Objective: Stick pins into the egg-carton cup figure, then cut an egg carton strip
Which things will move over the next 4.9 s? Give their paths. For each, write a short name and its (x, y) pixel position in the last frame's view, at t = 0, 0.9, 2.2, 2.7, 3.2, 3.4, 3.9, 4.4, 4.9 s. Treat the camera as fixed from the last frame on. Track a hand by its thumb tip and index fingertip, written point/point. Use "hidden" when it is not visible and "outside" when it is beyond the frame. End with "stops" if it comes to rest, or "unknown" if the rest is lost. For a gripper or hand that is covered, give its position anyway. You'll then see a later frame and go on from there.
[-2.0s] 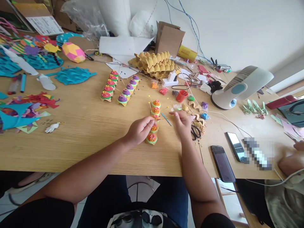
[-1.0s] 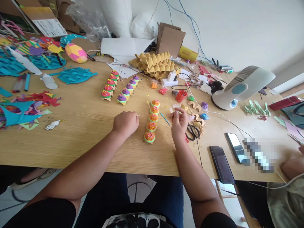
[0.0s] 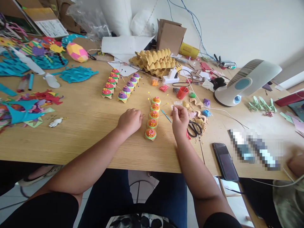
thin wooden toothpick pin: (143, 115) (154, 112) (153, 113) (155, 114) (156, 118) (154, 111) stops
small piece of yellow clay: hidden (161, 115) (170, 114) (157, 120) hidden hidden hidden hidden hidden
left hand: (141, 116)/(140, 118) (150, 112)/(149, 110) (151, 113)/(151, 115) (152, 116)/(154, 116) (154, 120)/(156, 118) (151, 117)/(152, 112) (148, 112)/(151, 112) stops
right hand: (174, 107)/(174, 108) (159, 116)/(160, 113) (168, 113)/(167, 114) (160, 120)/(158, 118) (156, 119)/(155, 121) (162, 115)/(163, 118) (171, 109)/(171, 110) (170, 109)/(171, 117) (164, 112)/(161, 117)

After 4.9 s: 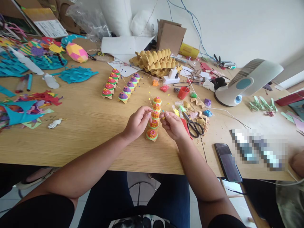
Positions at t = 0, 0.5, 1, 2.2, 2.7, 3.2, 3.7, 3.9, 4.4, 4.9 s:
thin wooden toothpick pin: (155, 111) (155, 111) (154, 111) (155, 113) (157, 119) (156, 119) (157, 115) (158, 116) (156, 112) (157, 115)
small piece of yellow clay: hidden hidden hidden hidden (158, 121) (160, 117) (161, 114) hidden hidden hidden
left hand: (150, 113)/(152, 111) (150, 113)/(151, 111) (149, 113)/(151, 111) (153, 117)/(153, 115) (157, 123)/(157, 121) (155, 122)/(156, 120) (154, 119)/(156, 115) (154, 119)/(157, 115) (153, 119)/(155, 114) (153, 118)/(155, 118)
right hand: (166, 112)/(163, 117) (172, 109)/(170, 114) (177, 108)/(176, 120) (164, 112)/(165, 123) (157, 119)/(158, 124) (157, 118)/(158, 122) (164, 116)/(162, 114) (161, 117)/(157, 118) (163, 114)/(164, 118) (159, 116)/(158, 118)

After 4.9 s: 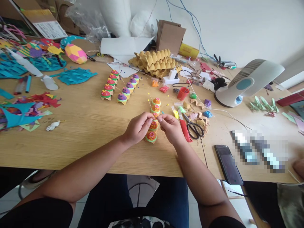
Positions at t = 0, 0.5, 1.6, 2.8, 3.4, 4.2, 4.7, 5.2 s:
thin wooden toothpick pin: (156, 117) (156, 118) (157, 118) (158, 117) (158, 120) (158, 119) (147, 108) (146, 109)
left hand: (152, 120)/(153, 120) (154, 122)/(156, 122) (154, 120)/(155, 121) (155, 122)/(157, 123) (156, 122)/(158, 126) (156, 122)/(157, 126) (149, 112)/(149, 113) (147, 112)/(147, 112)
right hand: (158, 118)/(157, 120) (157, 119)/(157, 119) (159, 118)/(157, 117) (160, 117)/(158, 117) (160, 120)/(158, 119) (160, 118)/(159, 120) (179, 109)/(169, 111) (168, 117)/(166, 116)

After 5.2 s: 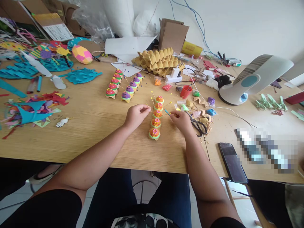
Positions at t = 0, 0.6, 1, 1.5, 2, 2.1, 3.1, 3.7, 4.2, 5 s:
right hand: (171, 115)/(169, 114) (163, 119)/(162, 119) stops

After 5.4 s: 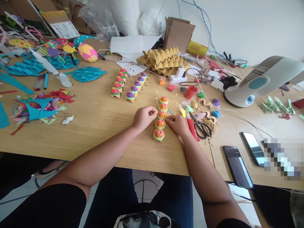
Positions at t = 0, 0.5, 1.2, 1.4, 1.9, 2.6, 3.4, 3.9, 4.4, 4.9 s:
small piece of yellow clay: hidden hidden hidden hidden hidden hidden hidden (183, 114) (183, 107) hidden
left hand: (156, 112)/(156, 114) (156, 113)/(156, 114) (156, 113)/(156, 115) (156, 113)/(155, 114) (156, 112)/(155, 114) (156, 113)/(155, 114) (140, 106)/(141, 103) (135, 113)/(132, 115) (130, 113)/(135, 115) (126, 115)/(130, 116)
right hand: (167, 119)/(165, 120) (166, 120)/(165, 119) (166, 120)/(165, 120) (166, 119)/(165, 120) (166, 120)/(165, 120) (166, 120)/(165, 120) (179, 115)/(173, 113) (185, 106)/(185, 108) (184, 106)/(183, 109) (186, 104)/(182, 112)

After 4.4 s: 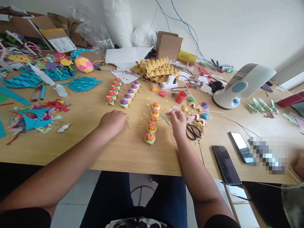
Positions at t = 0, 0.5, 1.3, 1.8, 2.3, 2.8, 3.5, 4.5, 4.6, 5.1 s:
small piece of yellow clay: (171, 111) hidden hidden hidden hidden (157, 119) (159, 118) (159, 118) (158, 118) hidden
left hand: (122, 119)/(128, 121) (119, 121)/(123, 122) (153, 120)/(156, 117) (154, 122)/(155, 121) stops
right hand: (171, 110)/(172, 113) (174, 108)/(171, 116) (163, 116)/(160, 117) (160, 118)/(157, 119) (161, 118)/(156, 120) (158, 120)/(157, 120) (162, 117)/(158, 116) (161, 117)/(157, 117) (160, 118)/(157, 119) (161, 119)/(159, 120)

